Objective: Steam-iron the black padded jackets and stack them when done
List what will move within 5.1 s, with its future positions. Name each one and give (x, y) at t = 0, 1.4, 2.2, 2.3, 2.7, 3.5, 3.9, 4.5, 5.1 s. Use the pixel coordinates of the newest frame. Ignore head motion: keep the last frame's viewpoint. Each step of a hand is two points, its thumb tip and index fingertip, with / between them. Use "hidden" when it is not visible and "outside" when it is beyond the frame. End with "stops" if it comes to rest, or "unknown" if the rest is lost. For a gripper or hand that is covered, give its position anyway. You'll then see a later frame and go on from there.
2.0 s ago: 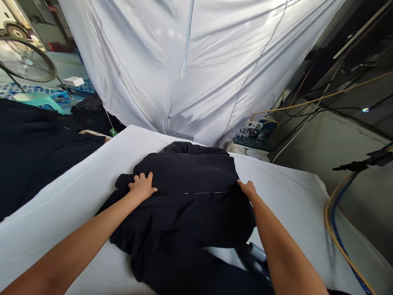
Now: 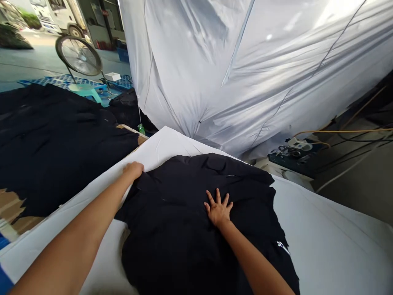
black padded jacket: (203, 221) (192, 216) (189, 224) (189, 227) (193, 224) (196, 227) (201, 231) (192, 231) (199, 239)
left hand: (143, 168)/(146, 166) (208, 196)/(210, 180) (226, 223)/(229, 200) (229, 237)/(236, 213) (227, 242)/(228, 217) (226, 246)/(227, 228) (219, 281)/(225, 261) outside/(275, 294) (277, 278)/(272, 270)
right hand: (205, 204)/(208, 192) (257, 191)/(258, 191) (271, 225)/(276, 224) (271, 232)/(275, 228) (253, 225)/(262, 216) (248, 252)/(248, 233) (260, 262)/(254, 243) outside outside/(292, 281)

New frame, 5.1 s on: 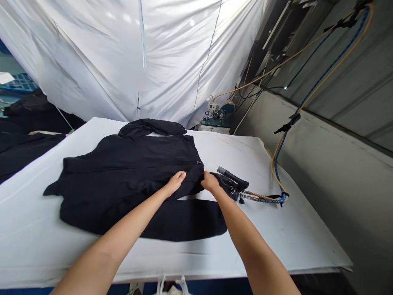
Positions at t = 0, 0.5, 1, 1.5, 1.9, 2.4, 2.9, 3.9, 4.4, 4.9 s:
black padded jacket: (134, 176) (137, 177) (137, 176) (136, 176) (140, 178) (141, 178) (141, 181) stops
left hand: (186, 173)/(188, 174) (149, 191)/(151, 196) (142, 234)/(145, 230) (136, 197)/(145, 193) (124, 200)/(121, 184) (129, 179)/(120, 169) (139, 175)/(141, 170) (142, 173)/(144, 168) (151, 167)/(150, 158) (158, 163)/(163, 159)
right hand: (201, 183)/(202, 176) (194, 186)/(193, 181) (177, 192)/(181, 181) (180, 190)/(183, 182) (170, 179)/(174, 170) (175, 175)/(181, 167) (187, 167)/(191, 164) (194, 170)/(197, 166) (214, 172)/(218, 166) (217, 166)/(222, 172)

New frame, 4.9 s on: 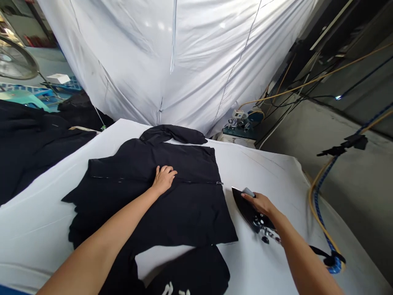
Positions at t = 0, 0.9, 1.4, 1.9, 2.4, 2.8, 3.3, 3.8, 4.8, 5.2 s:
black padded jacket: (154, 190) (154, 190) (154, 190) (154, 190) (154, 190) (154, 190) (154, 190) (154, 190) (144, 183) (150, 190)
steam iron with hose: (253, 213) (210, 173) (192, 176) (182, 171) (204, 160) (176, 150) (215, 154) (174, 146) (117, 142) (114, 155)
left hand: (174, 176)/(179, 171) (169, 171)/(174, 164) (160, 168)/(163, 159) (148, 161)/(150, 152) (152, 153)/(158, 147) (143, 144)/(142, 135) (149, 147)/(153, 145) (128, 146)/(134, 140) (86, 157)/(86, 157) (98, 166)/(98, 169)
right hand: (242, 192)/(247, 200) (202, 166)/(210, 167) (183, 175)/(190, 173) (171, 167)/(181, 168) (198, 153)/(205, 153) (166, 147)/(174, 146) (207, 145)/(213, 147) (168, 146)/(174, 144) (110, 144)/(122, 140) (108, 157)/(119, 154)

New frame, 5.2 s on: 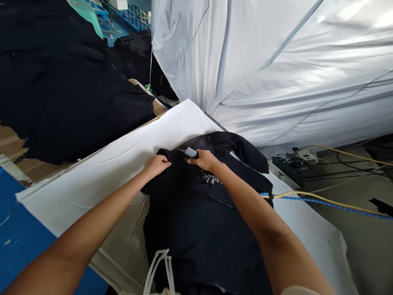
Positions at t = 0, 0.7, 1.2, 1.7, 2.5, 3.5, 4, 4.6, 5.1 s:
black padded jacket: (206, 209) (199, 210) (203, 214) (203, 214) (203, 214) (211, 218) (213, 216) (207, 212) (203, 214)
steam iron with hose: (198, 166) (240, 225) (293, 273) (288, 263) outside outside outside (182, 285) (226, 233)
left hand: (170, 162)/(166, 164) (182, 182)/(182, 170) (204, 204)/(203, 189) (212, 252)/(215, 212) (204, 239)/(198, 213) (146, 191)/(146, 188) (142, 185)/(143, 181) (172, 168)/(167, 166) (166, 174)/(164, 166)
right hand: (188, 162)/(194, 159) (219, 208)/(221, 199) (267, 251)/(264, 244) (253, 232)/(251, 222) (246, 287)/(244, 271) (187, 285)/(195, 260) (153, 246)/(166, 228) (175, 245)/(184, 232) (211, 204)/(219, 201)

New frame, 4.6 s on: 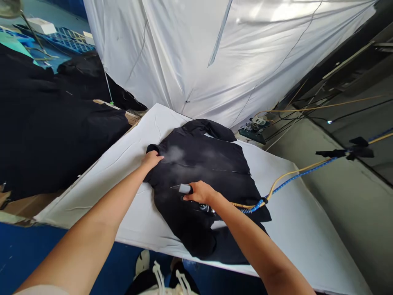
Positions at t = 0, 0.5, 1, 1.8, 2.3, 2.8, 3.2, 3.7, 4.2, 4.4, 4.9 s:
black padded jacket: (203, 180) (199, 182) (203, 182) (203, 182) (203, 182) (202, 179) (211, 184) (206, 175) stops
steam iron with hose: (193, 200) (212, 175) (170, 170) (231, 193) (276, 207) stops
left hand: (164, 157)/(159, 157) (161, 162)/(157, 158) (128, 156)/(129, 152) (175, 168)/(179, 165) (204, 192)/(206, 183) (202, 193)/(205, 184) (212, 202)/(207, 204) (194, 193)/(191, 190) (198, 182)/(194, 183) (186, 176)/(185, 176) (191, 181)/(191, 171)
right hand: (185, 199)/(189, 192) (201, 168)/(207, 167) (158, 170)/(164, 164) (224, 185)/(227, 185) (277, 194)/(283, 194) (258, 225)/(258, 225) (288, 214)/(285, 209) (260, 177)/(260, 173) (242, 167)/(242, 164) (245, 148)/(248, 144) (212, 154)/(214, 147)

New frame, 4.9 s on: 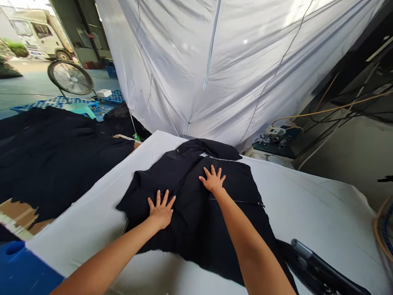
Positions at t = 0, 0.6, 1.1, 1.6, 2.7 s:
black padded jacket: (196, 205) (190, 192) (191, 191) (186, 206) (189, 203)
left hand: (171, 211)/(175, 198) (193, 173)/(191, 162) (192, 173)/(191, 162) (185, 153)/(177, 155) (191, 198)/(195, 177)
right hand: (199, 177)/(204, 168) (223, 156)/(226, 153) (230, 139)/(231, 137) (204, 198)/(200, 198) (185, 217)/(193, 203)

